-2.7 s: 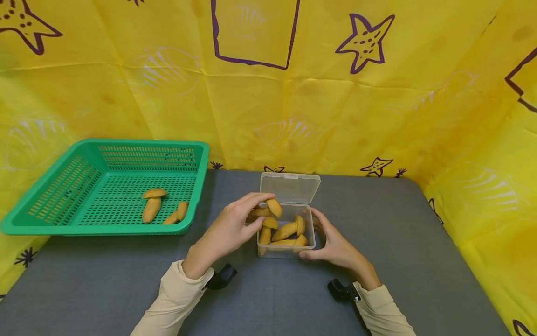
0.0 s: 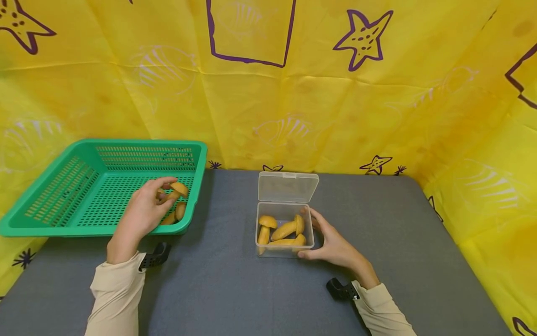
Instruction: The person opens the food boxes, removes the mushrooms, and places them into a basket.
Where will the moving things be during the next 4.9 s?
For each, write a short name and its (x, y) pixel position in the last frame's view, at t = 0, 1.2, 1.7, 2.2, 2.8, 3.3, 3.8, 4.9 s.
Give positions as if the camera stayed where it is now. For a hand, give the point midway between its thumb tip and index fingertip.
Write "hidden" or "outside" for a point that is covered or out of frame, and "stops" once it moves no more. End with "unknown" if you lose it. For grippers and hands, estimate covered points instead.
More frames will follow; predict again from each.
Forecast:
left hand: (170, 190) (167, 190) (173, 185) (196, 192) (225, 202) (254, 220) (277, 224) (296, 243)

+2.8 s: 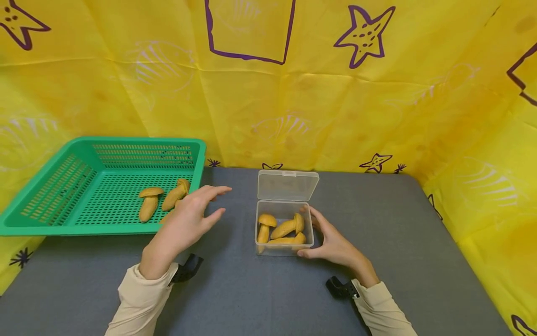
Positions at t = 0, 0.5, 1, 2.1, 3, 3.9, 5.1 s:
yellow-brown mushroom: (288, 241) (288, 241) (288, 241) (288, 241) (294, 239) (295, 232) (276, 216)
left hand: (224, 201) (254, 219) (277, 223) (296, 242) (295, 240) (299, 232) (283, 218)

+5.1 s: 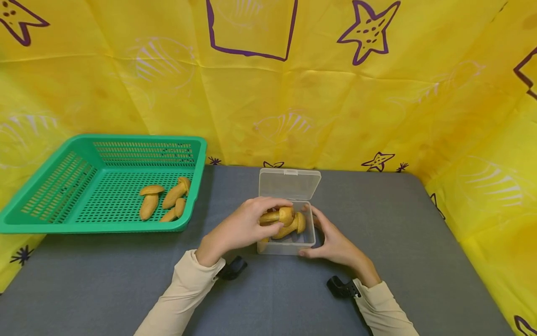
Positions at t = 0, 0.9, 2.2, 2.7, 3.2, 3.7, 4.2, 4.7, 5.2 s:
yellow-brown mushroom: (278, 216) (238, 203) (169, 188) (161, 190) (166, 194) (166, 195) (171, 200) stops
left hand: (284, 217) (245, 203) (173, 182) (162, 185) (166, 193) (163, 193) (165, 189) (177, 187) (200, 193)

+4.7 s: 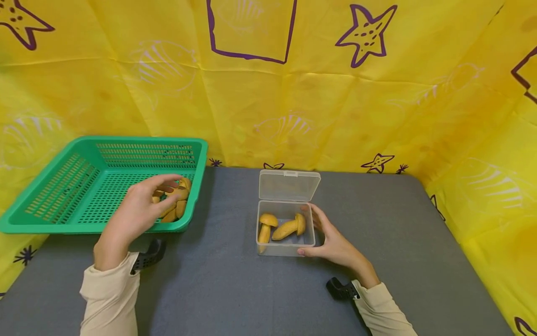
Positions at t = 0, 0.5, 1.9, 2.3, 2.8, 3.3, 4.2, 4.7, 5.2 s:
yellow-brown mushroom: (266, 230) (266, 230) (266, 230) (266, 230) (266, 230) (268, 228) (269, 225) (268, 220) (258, 216)
left hand: (178, 187) (200, 193) (258, 218) (267, 223) (272, 224) (265, 225) (269, 216) (267, 207) (258, 203)

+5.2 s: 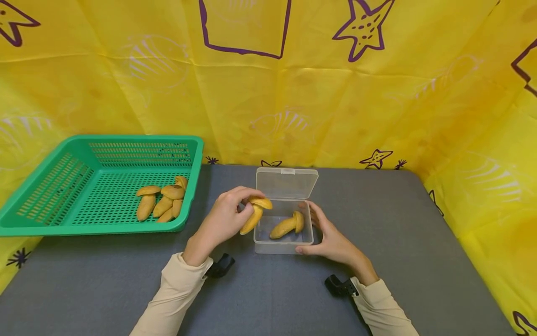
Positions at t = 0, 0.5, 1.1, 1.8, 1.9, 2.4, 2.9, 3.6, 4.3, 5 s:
yellow-brown mushroom: (255, 215) (254, 214) (242, 211) (209, 190) (206, 189) (179, 184) (159, 188) (149, 200) (151, 204) (150, 205)
left hand: (255, 202) (260, 207) (248, 205) (212, 184) (208, 181) (179, 174) (156, 180) (147, 189) (153, 193) (172, 187)

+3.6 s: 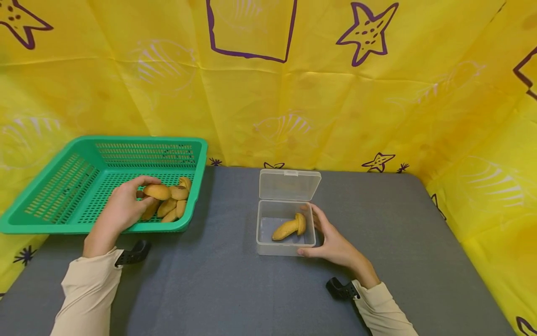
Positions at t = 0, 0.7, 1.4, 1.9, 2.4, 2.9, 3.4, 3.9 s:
left hand: (152, 189) (157, 193) (177, 187) (210, 195) (241, 206) (270, 211) (292, 223) (296, 227)

